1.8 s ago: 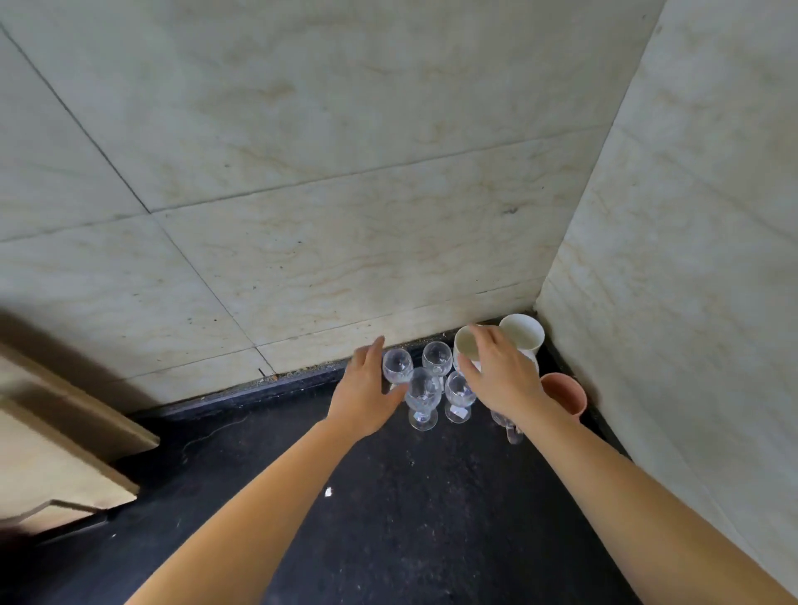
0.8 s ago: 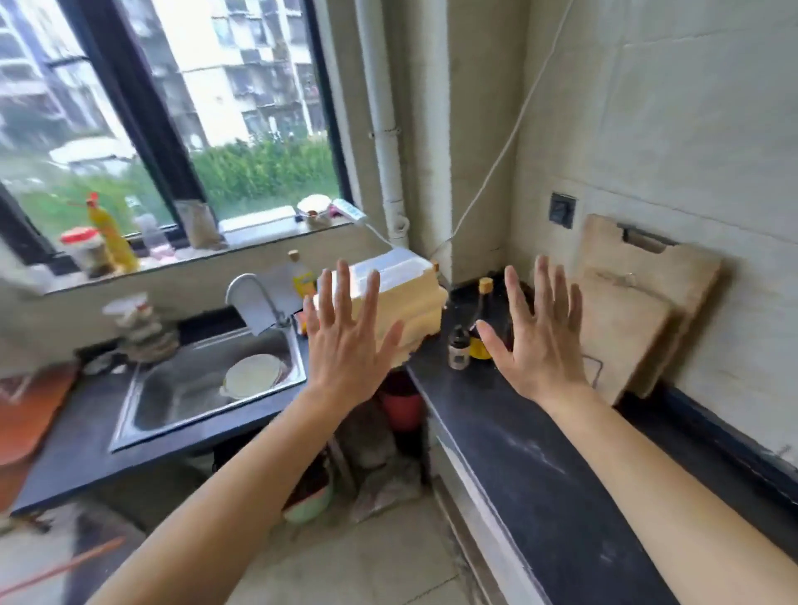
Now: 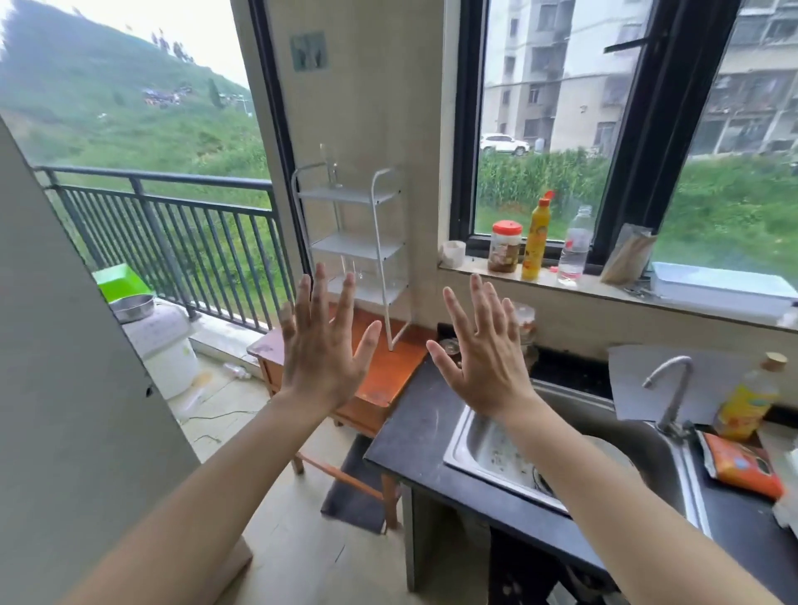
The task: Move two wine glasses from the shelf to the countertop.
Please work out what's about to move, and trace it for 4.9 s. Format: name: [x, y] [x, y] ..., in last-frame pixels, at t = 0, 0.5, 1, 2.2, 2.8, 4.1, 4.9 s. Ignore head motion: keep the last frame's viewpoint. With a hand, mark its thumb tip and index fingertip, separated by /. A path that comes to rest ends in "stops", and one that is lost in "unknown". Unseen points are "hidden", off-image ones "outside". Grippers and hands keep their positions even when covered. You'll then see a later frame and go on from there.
clear stemmed wine glass: [329, 166] [329, 166] [329, 166] [336, 170] [360, 258] [383, 307] outside
clear flared glass mug: hidden [352, 274] [352, 274] [352, 274] [352, 274] [340, 287] [726, 573]
left hand: [374, 323]/[346, 274] [354, 202]/[333, 170] [319, 170]/[300, 150] [314, 203]/[309, 194] [331, 275]/[325, 268] [338, 281]/[335, 299] [684, 544]/[611, 522]
right hand: [431, 342]/[451, 289] [398, 213]/[415, 177] [356, 167]/[369, 140] [321, 162]/[340, 151] [350, 256]/[361, 240] [373, 308]/[386, 292] outside

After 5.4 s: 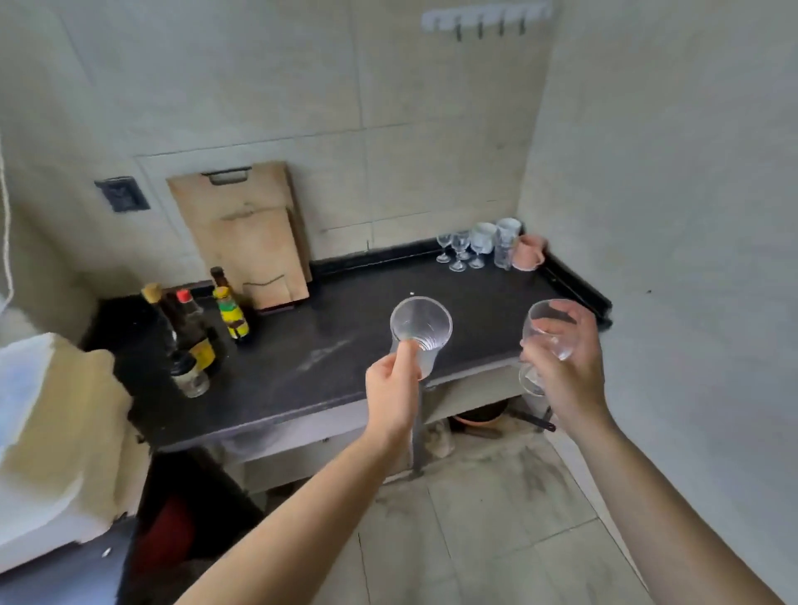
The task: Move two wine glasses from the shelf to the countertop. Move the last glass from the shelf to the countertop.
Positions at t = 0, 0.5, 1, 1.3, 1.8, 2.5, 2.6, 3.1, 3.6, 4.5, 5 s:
clear stemmed wine glass: [546, 343] [595, 254] [554, 225] [535, 249] [499, 263] stops
clear flared glass mug: [420, 333] [514, 251] [492, 231] [484, 242] [473, 259] stops
left hand: [414, 346]/[397, 381] [518, 246]/[504, 279] [491, 228]/[492, 238] [484, 241]/[487, 247] [475, 256]/[480, 261] [468, 246]/[471, 262] [464, 233]/[463, 250] [416, 182]/[390, 158] [228, 378]/[126, 383] unknown
right hand: [525, 345]/[545, 306] [585, 250]/[602, 218] [541, 220]/[553, 198] [525, 239]/[534, 229] [496, 252]/[503, 241] [499, 248]/[503, 231] [503, 231]/[507, 218] [441, 167]/[440, 143] [255, 309]/[217, 253] unknown

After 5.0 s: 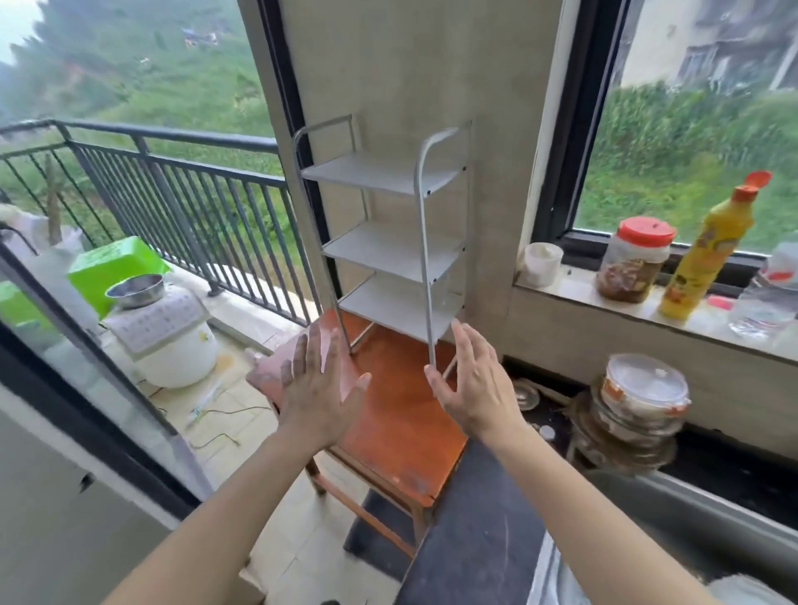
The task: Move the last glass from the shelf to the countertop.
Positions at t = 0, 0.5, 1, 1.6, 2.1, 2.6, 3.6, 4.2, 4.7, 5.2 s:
ribbed clear glass cup: hidden [410, 289] [414, 297] [377, 312] [473, 434] hidden hidden hidden hidden hidden
left hand: [364, 372]/[331, 328] [358, 338]/[355, 303] [354, 341]/[369, 308] [352, 327]/[365, 312] [417, 394]/[432, 387] outside unknown
right hand: [429, 365]/[458, 320] [381, 315]/[413, 306] [411, 289]/[420, 298] [386, 329]/[374, 347] [482, 467]/[447, 481] unknown

